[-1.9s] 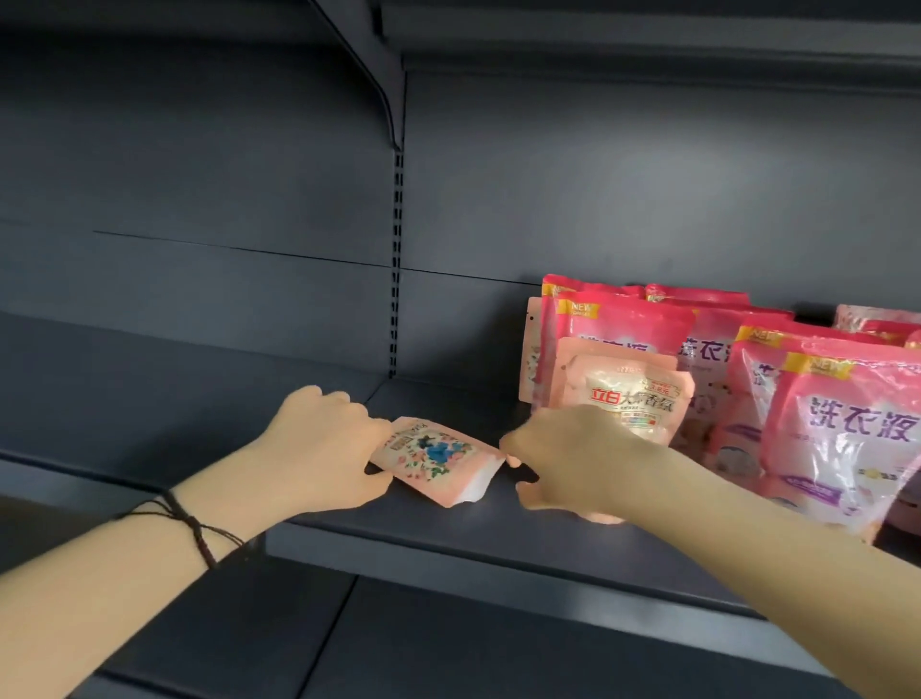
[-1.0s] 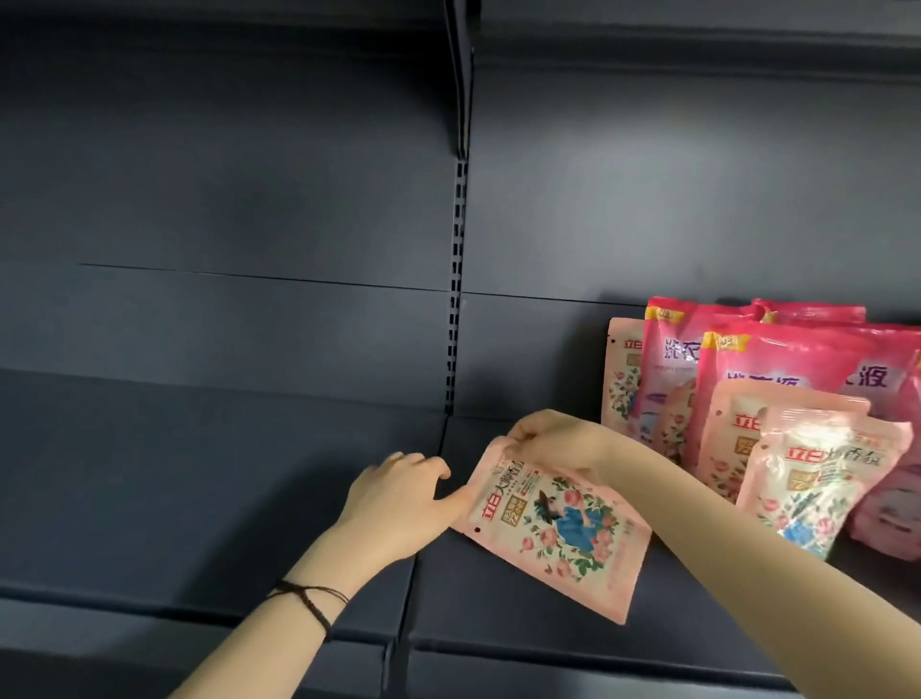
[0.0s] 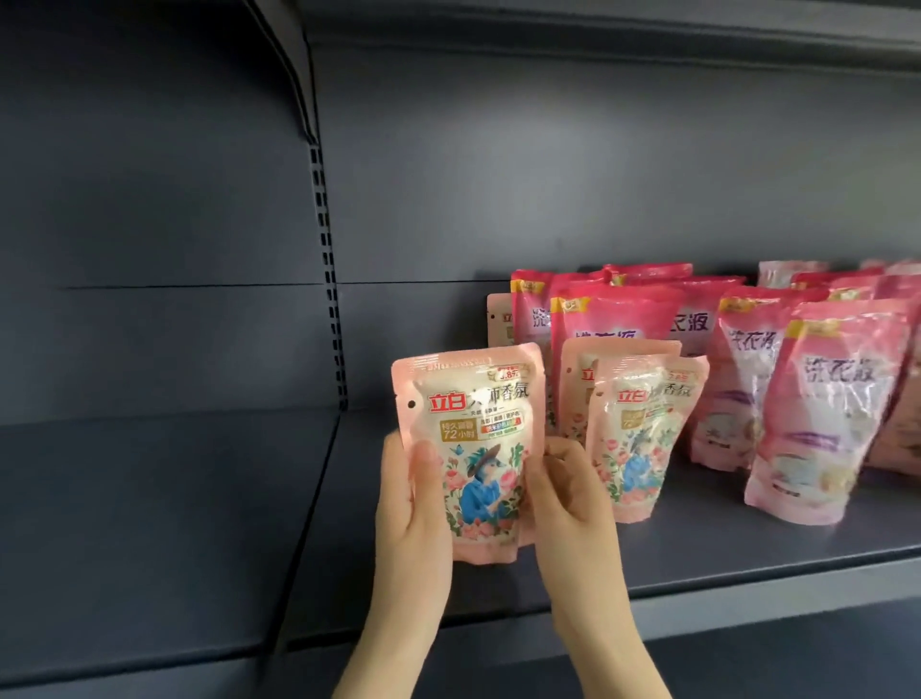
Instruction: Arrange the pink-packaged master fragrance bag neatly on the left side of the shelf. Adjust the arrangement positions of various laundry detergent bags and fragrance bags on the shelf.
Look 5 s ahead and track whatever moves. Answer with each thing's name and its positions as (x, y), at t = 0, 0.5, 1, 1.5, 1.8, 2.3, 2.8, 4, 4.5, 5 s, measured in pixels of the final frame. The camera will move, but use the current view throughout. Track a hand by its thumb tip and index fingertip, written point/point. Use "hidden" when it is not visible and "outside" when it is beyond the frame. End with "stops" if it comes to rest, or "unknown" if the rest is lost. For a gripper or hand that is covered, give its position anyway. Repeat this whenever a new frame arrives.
peach floral fragrance pouch: (475, 451) (678, 464) (653, 459) (653, 456) (653, 458) (677, 455) stops
left hand: (431, 444)/(455, 434) (637, 459)/(648, 444) (630, 510)/(616, 487) (628, 500)/(607, 496) (631, 501)/(611, 507) (913, 564)/(844, 559) outside outside outside outside
right hand: (532, 455)/(514, 458) (688, 483)/(686, 473) (688, 508)/(683, 505) (692, 497)/(691, 505) (691, 493)/(688, 504) outside outside outside outside outside

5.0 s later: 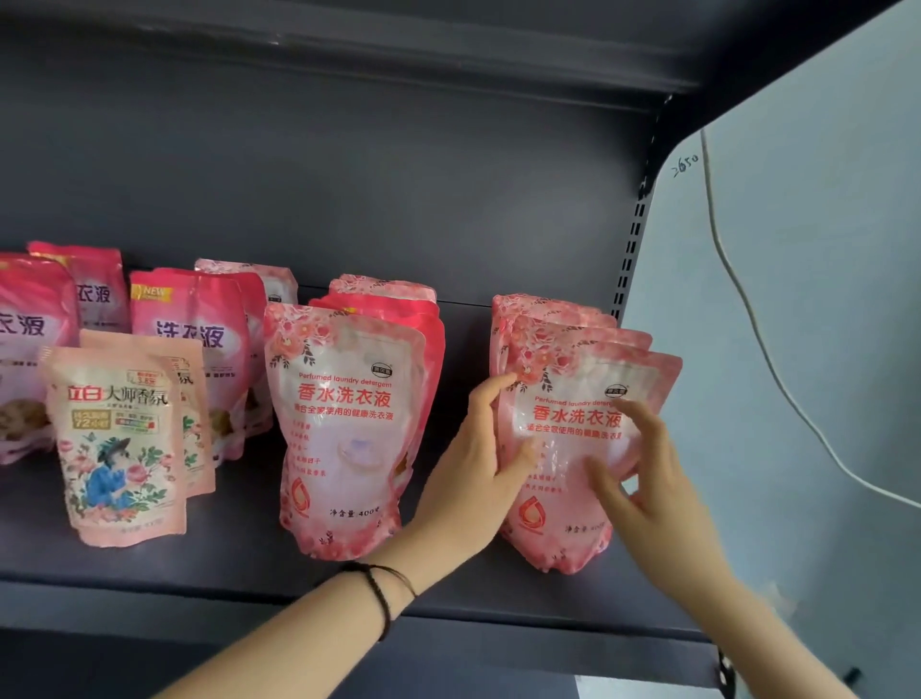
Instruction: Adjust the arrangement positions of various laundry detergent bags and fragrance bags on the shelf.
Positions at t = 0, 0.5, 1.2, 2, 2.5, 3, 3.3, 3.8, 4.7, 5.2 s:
pale pink perfumed detergent pouch: (576, 450) (590, 467) stops
bright pink laundry detergent pouch: (381, 303) (381, 303) (381, 303) (371, 260) (289, 185) (207, 167) (166, 260) (146, 414) (168, 438) (203, 421)
left hand: (538, 442)/(522, 377) (492, 500)/(456, 474) (331, 270)/(327, 271) (329, 182)/(329, 186) (216, 58)/(223, 74) outside/(60, 9) outside (33, 274)/(28, 287) (23, 562)/outside (98, 510)/(53, 393)
right hand: (586, 462)/(607, 406) (530, 482)/(534, 461) (397, 271)/(402, 275) (398, 184)/(404, 183) (303, 83)/(293, 77) (163, 3)/(156, 22) (115, 84)/(113, 114) (145, 291)/(106, 317) (40, 553)/(50, 445) (88, 502)/(90, 413)

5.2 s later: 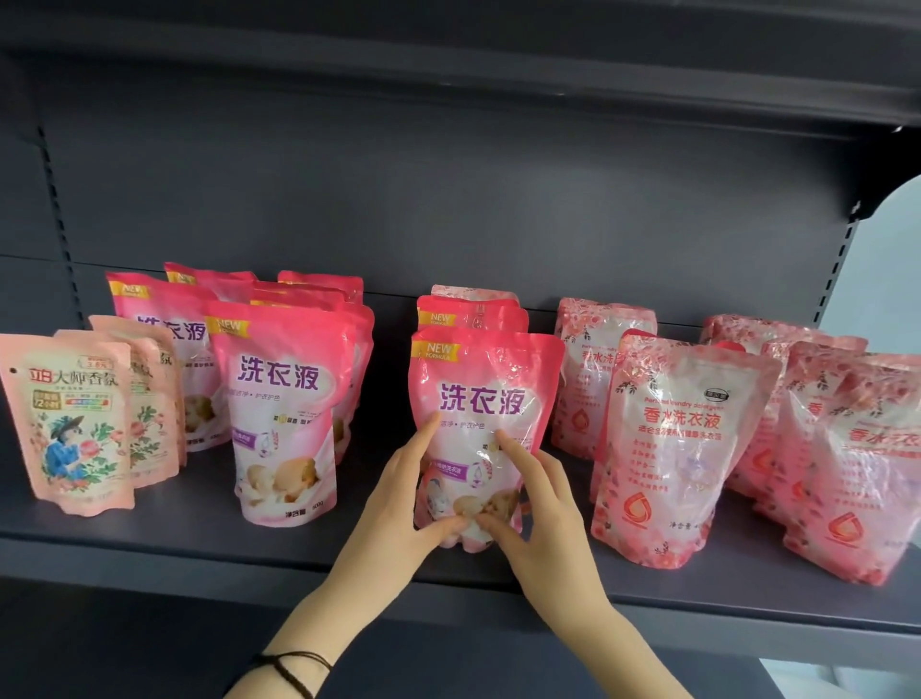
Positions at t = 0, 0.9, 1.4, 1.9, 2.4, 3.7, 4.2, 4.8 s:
pale pink perfumed detergent pouch: (475, 293) (475, 293) (475, 293) (475, 293) (483, 268) (657, 328) (665, 338) (681, 335)
left hand: (471, 520)/(436, 416) (480, 307)/(459, 301) (453, 263)/(432, 258) (462, 279)/(455, 282) (461, 233)/(456, 233) (607, 308)/(596, 310) (610, 329)/(610, 326) (644, 300)/(613, 303)
right hand: (471, 512)/(493, 435) (508, 305)/(512, 322) (490, 267)/(498, 269) (496, 298)/(503, 303) (520, 228)/(519, 237) (673, 306)/(688, 310) (679, 332)/(695, 338) (696, 309)/(694, 310)

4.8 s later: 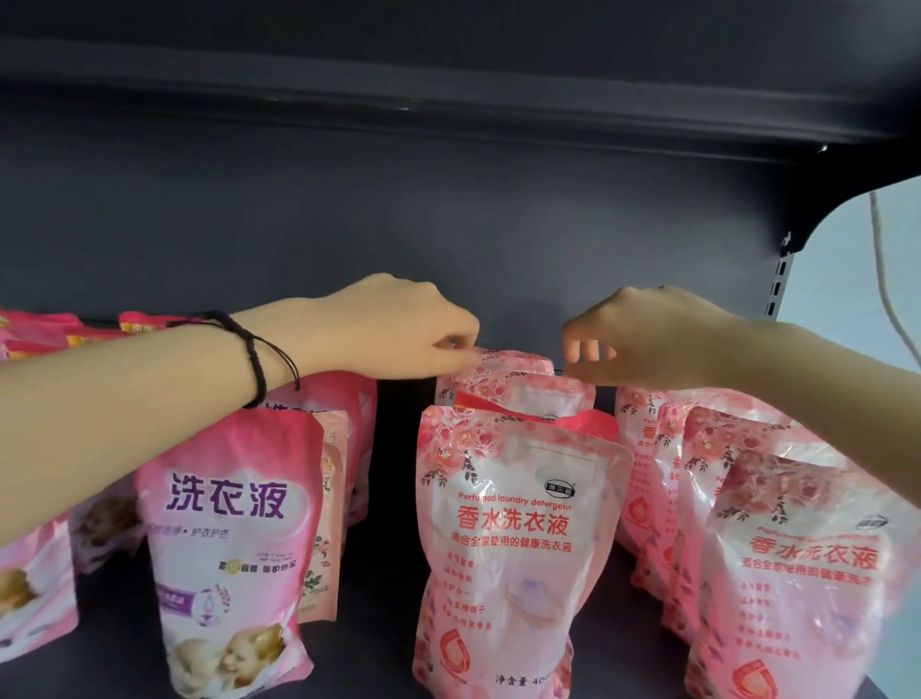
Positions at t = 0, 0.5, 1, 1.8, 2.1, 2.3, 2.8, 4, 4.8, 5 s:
bright pink laundry detergent pouch: (583, 425) (530, 405) (519, 339) (413, 262) (334, 359) (267, 487) (257, 573) (310, 523) (311, 512) (305, 516)
left hand: (485, 353)/(460, 354) (474, 402)/(474, 402) (460, 210)/(459, 222) (197, 4)/(216, 33) (42, 67)/(70, 97) (32, 268)/(50, 287) outside/(108, 602) (235, 684)/(164, 502) (202, 677)/(160, 511) (170, 685)/(137, 516)
right hand: (560, 363)/(565, 364) (576, 412)/(575, 420) (582, 226)/(577, 240) outside/(428, 35) (312, 80)/(280, 131) (269, 280)/(240, 337) (298, 416)/(273, 463) (234, 673)/(242, 532) (207, 684)/(254, 517) (237, 668)/(220, 541)

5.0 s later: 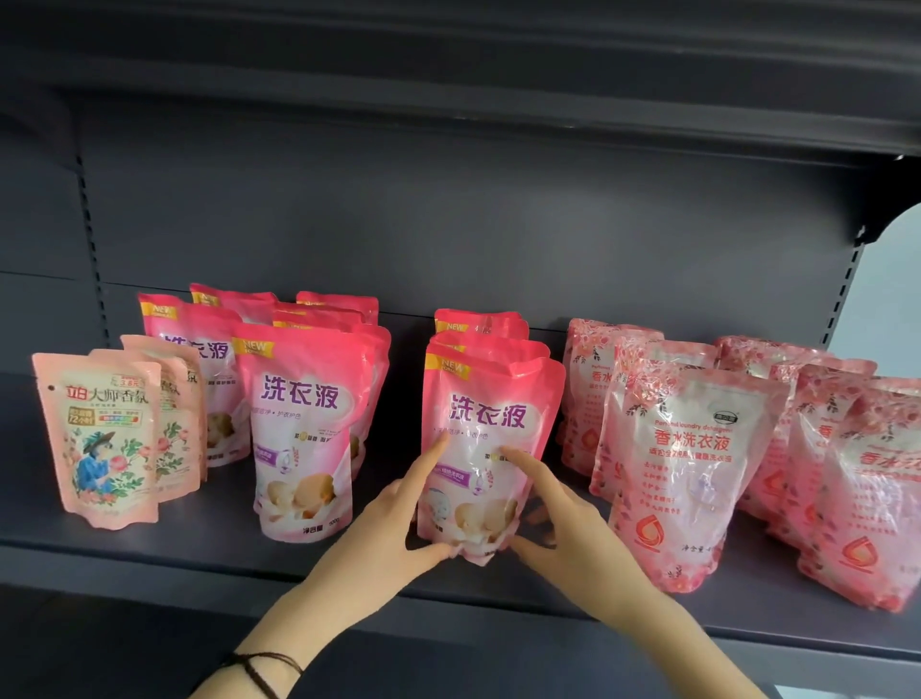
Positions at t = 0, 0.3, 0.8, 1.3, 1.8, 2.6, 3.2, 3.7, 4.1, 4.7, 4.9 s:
bright pink laundry detergent pouch: (482, 454) (502, 462) stops
peach floral fragrance pouch: (549, 461) (549, 461) (549, 461) (549, 461) (485, 349) (380, 193) (30, 174) outside outside (18, 370) (90, 363)
left hand: (462, 550)/(438, 435) (449, 452)/(449, 435) (449, 293)/(438, 288) (478, 352)/(482, 347) (472, 361)/(461, 365) (370, 162)/(376, 162) (109, 136)/(105, 141) outside outside (51, 344)/(57, 339) (100, 349)/(102, 336)
right hand: (502, 541)/(498, 452) (529, 460)/(521, 469) (517, 304)/(522, 310) (495, 351)/(501, 356) (510, 358)/(520, 361) (443, 135)/(441, 134) (202, 103)/(199, 111) (42, 175)/(27, 181) outside (111, 348)/(96, 343) (133, 373)/(190, 363)

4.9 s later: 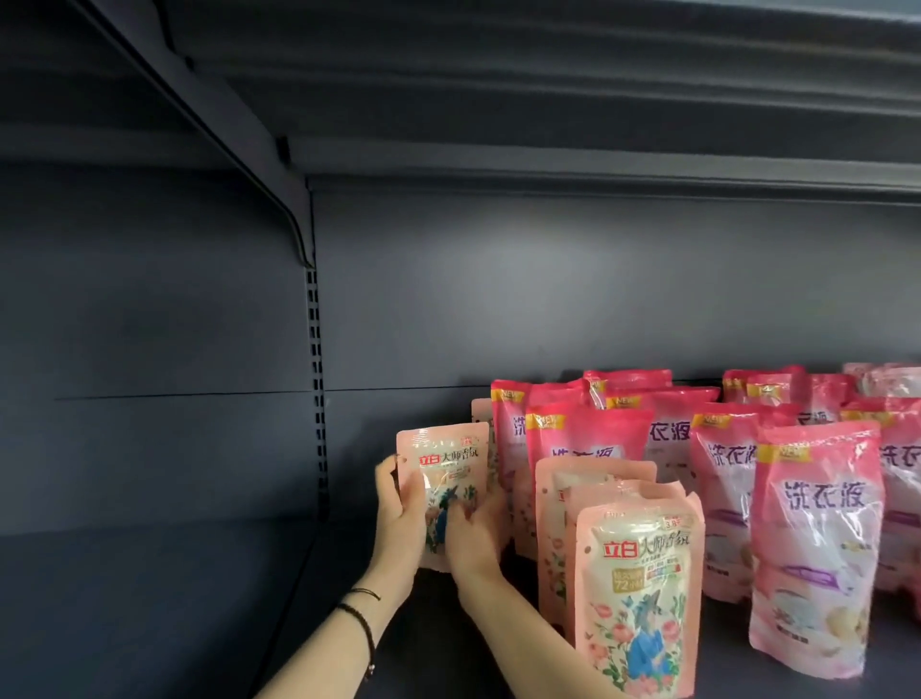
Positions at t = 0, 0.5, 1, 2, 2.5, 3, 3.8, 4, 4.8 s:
peach floral fragrance pouch: (445, 494) (444, 473) (428, 467) (442, 465) stops
bright pink laundry detergent pouch: (587, 437) (587, 437) (587, 437) (587, 437) (580, 436) (577, 392) (840, 278) outside outside
left hand: (423, 473)/(420, 456) (421, 504)/(422, 498) (404, 502)/(406, 496) (570, 419)/(534, 417) (576, 415)/(549, 407) (565, 330)/(552, 330) (855, 180)/(834, 184) outside outside
right hand: (453, 496)/(496, 470) (451, 513)/(489, 484) (435, 511)/(451, 491) (643, 448)/(630, 438) (628, 433)/(612, 416) (612, 330)/(605, 319) (901, 185)/(883, 191) outside outside

